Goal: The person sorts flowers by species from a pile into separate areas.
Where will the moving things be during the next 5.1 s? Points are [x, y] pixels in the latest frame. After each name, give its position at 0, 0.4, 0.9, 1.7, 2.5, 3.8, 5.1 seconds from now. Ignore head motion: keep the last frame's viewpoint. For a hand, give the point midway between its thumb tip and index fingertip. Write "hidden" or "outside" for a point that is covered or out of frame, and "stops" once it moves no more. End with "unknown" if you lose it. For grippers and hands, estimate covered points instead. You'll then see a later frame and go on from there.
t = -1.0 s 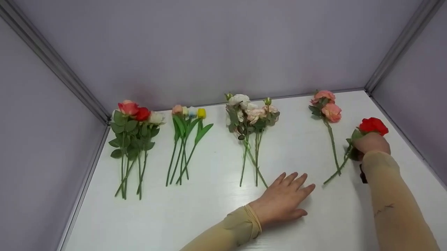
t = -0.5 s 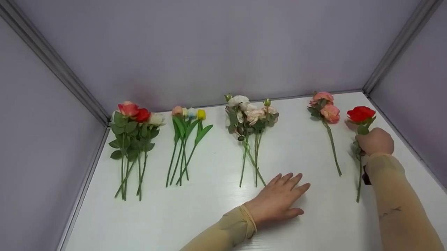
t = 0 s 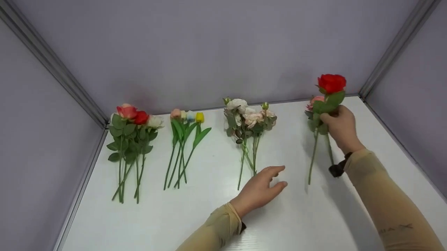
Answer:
red rose with leafy stem: [321, 120] [268, 122] [256, 122] [264, 125] [263, 125] [148, 139] [145, 147]
left hand: [286, 174] [265, 172] [258, 169] [265, 174] [265, 175] [143, 171] [136, 178]
right hand: [324, 111] [272, 113] [257, 129] [261, 144] [260, 144] [197, 166] [198, 183]

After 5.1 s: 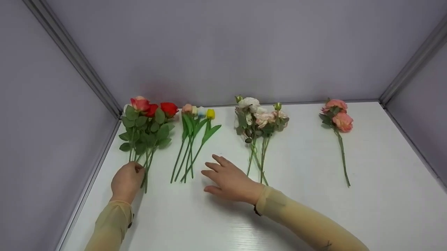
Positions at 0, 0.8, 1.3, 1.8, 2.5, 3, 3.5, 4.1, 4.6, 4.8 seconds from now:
coral pink peony stem: [339, 137] [339, 137] [339, 137] [339, 137] [339, 137] [340, 138] [334, 137] [279, 125] [273, 129] [272, 129]
left hand: [145, 169] [145, 169] [144, 167] [145, 161] [275, 194] unknown
right hand: [204, 179] [205, 179] [205, 177] [214, 172] unknown

